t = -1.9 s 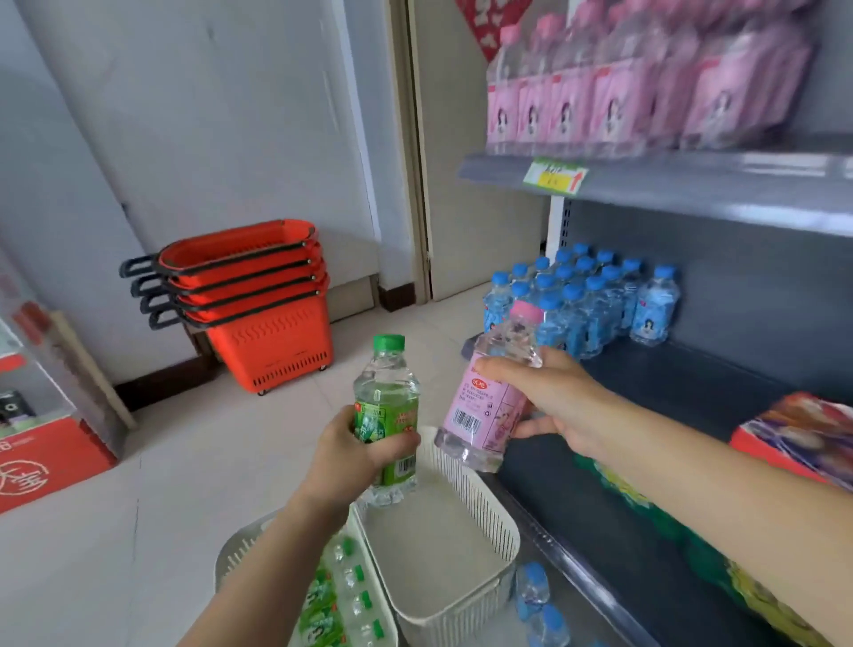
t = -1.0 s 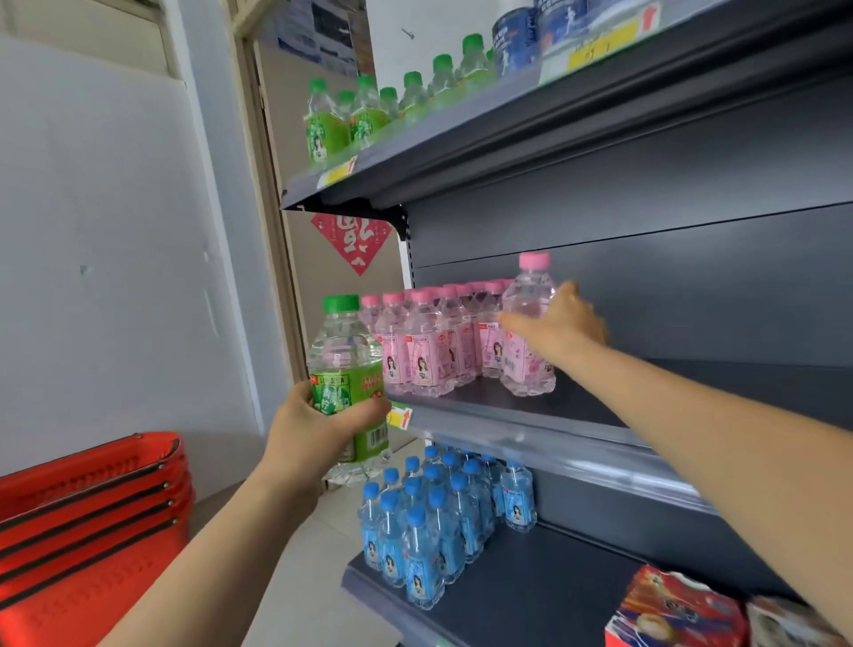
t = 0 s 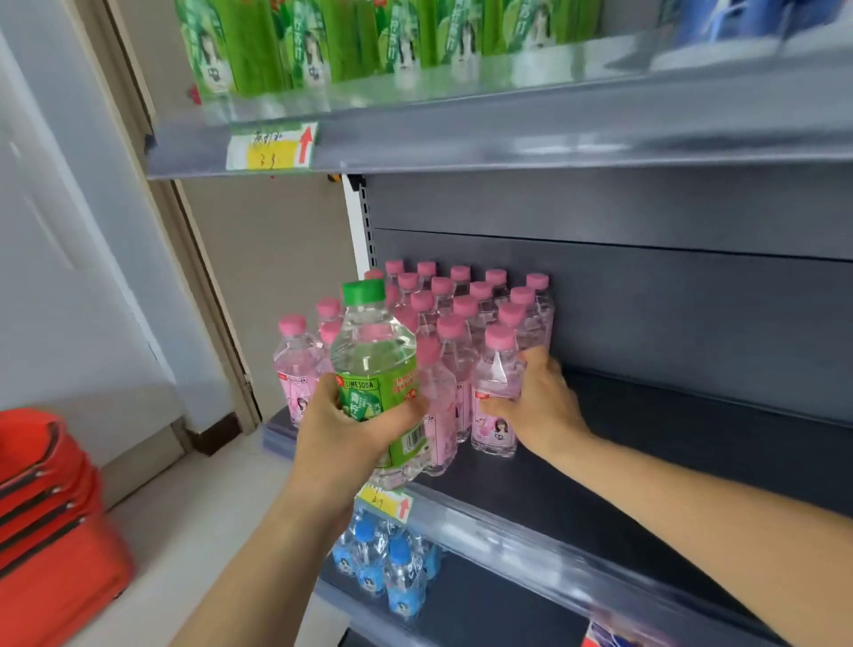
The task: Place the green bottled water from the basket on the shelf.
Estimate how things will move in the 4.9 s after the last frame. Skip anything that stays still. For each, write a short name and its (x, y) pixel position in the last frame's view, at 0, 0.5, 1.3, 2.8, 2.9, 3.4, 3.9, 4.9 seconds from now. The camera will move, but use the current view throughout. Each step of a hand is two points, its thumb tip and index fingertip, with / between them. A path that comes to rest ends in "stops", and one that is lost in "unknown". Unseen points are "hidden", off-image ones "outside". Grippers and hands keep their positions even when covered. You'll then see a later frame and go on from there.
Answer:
green-label water bottle: (378, 384) (348, 385) outside (303, 78) (305, 79) (318, 79) stops
left hand: (430, 408)/(392, 370) (388, 394)/(347, 351) unknown
right hand: (480, 402)/(516, 365) (476, 410)/(525, 346) outside outside outside (232, 5)/outside outside/(65, 461) outside

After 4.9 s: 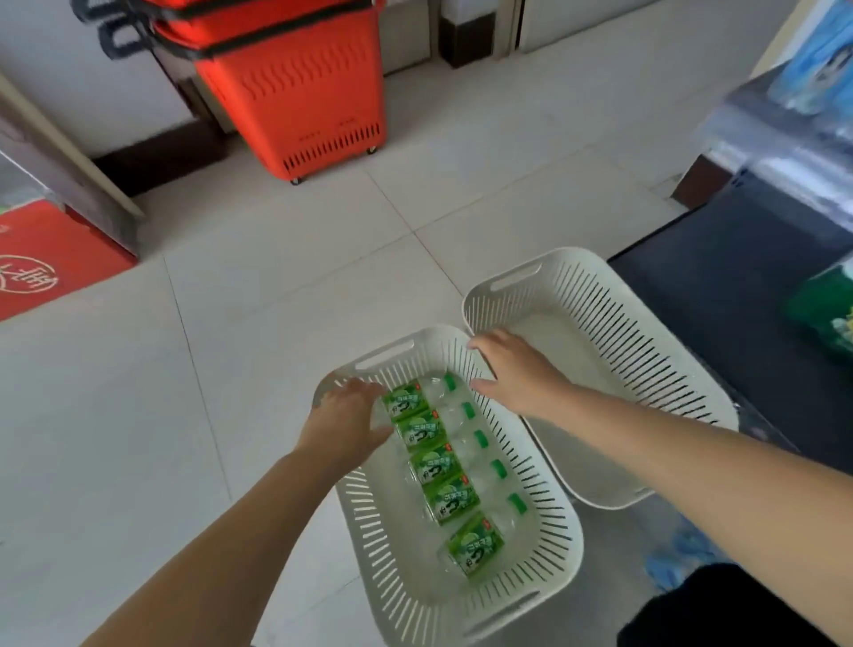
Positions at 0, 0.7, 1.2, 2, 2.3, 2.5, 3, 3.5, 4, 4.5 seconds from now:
green-label water bottle: (444, 460) (444, 460) (453, 464) (294, 152) hidden hidden hidden hidden hidden hidden
green-label water bottle: (461, 494) (461, 494) (454, 505) (429, 352) hidden hidden hidden hidden hidden hidden
left hand: (394, 420)/(387, 384) (435, 478)/(440, 431) (433, 482)/(437, 448) (366, 296)/(308, 214) unknown
right hand: (470, 380)/(465, 343) (487, 495)/(479, 462) (498, 502)/(490, 491) (493, 355)/(495, 295) unknown

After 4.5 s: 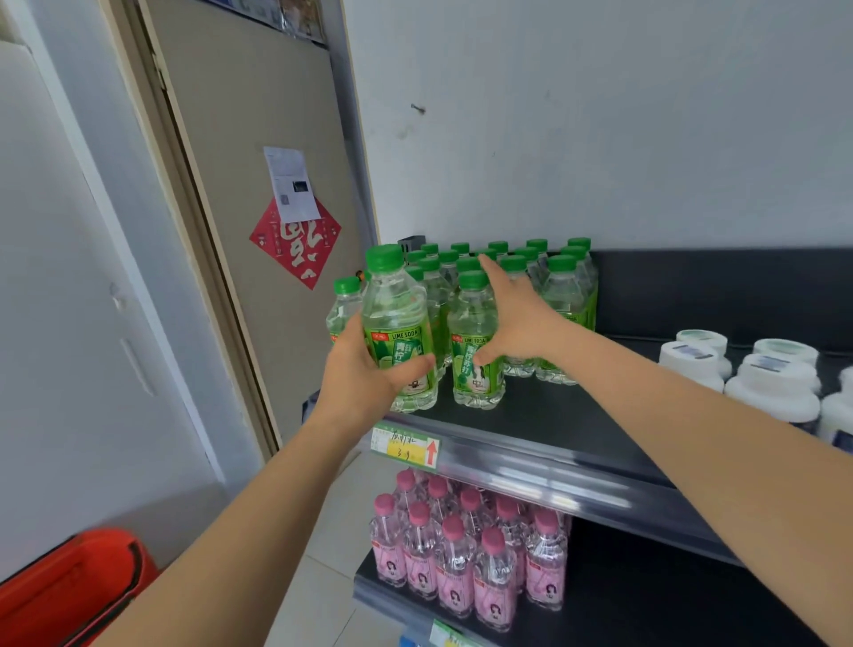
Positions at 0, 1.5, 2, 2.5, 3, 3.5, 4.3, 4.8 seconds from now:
green-label water bottle: (399, 330) (446, 344) (441, 349) stops
left hand: (433, 356)/(401, 305) (476, 365)/(426, 320) (431, 382)/(391, 330) (275, 512)/(245, 469) outside outside outside outside
right hand: (465, 364)/(480, 254) (430, 337)/(448, 283) (422, 342)/(451, 289) (414, 352)/(452, 292) outside outside outside outside

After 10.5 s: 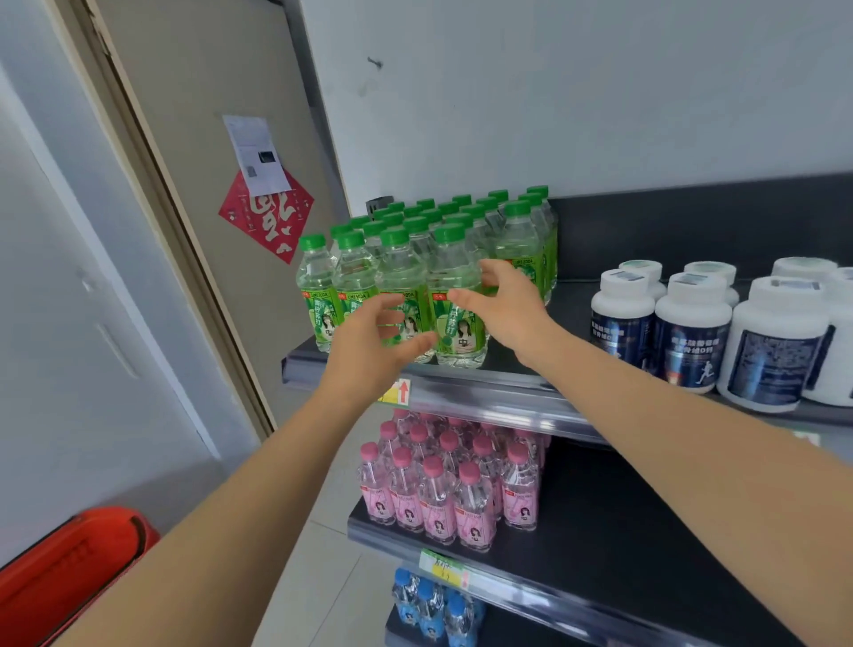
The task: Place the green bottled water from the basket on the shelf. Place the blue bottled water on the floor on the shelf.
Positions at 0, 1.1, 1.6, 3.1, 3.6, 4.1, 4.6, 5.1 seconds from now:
left hand: (436, 331)/(400, 292) outside/(246, 609) outside outside outside outside outside outside
right hand: (448, 287)/(479, 254) (340, 611)/(381, 549) outside outside outside outside outside outside

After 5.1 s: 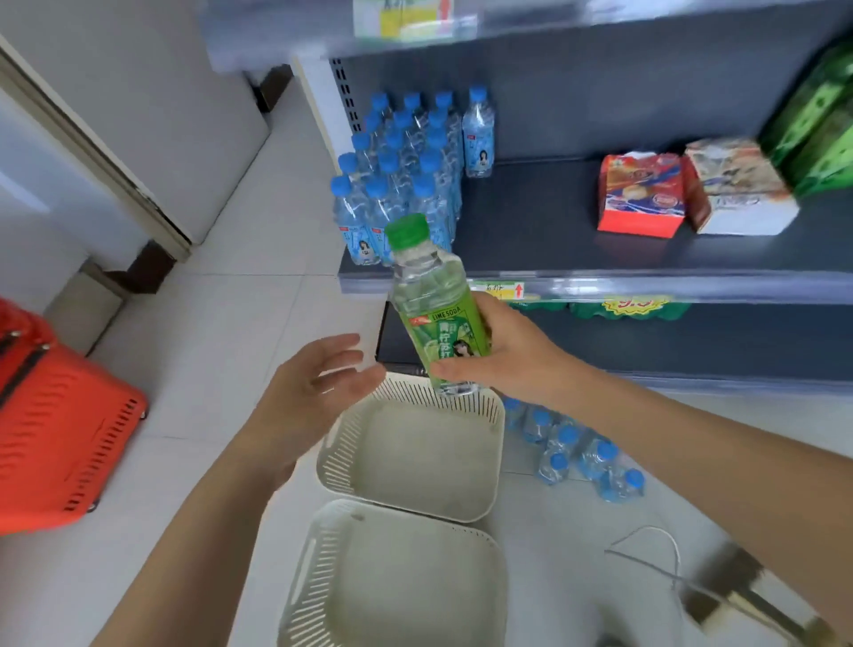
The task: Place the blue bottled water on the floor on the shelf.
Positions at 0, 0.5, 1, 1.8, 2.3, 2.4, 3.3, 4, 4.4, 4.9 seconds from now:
left hand: (381, 368)/(367, 330) outside unknown
right hand: (426, 370)/(436, 310) outside unknown

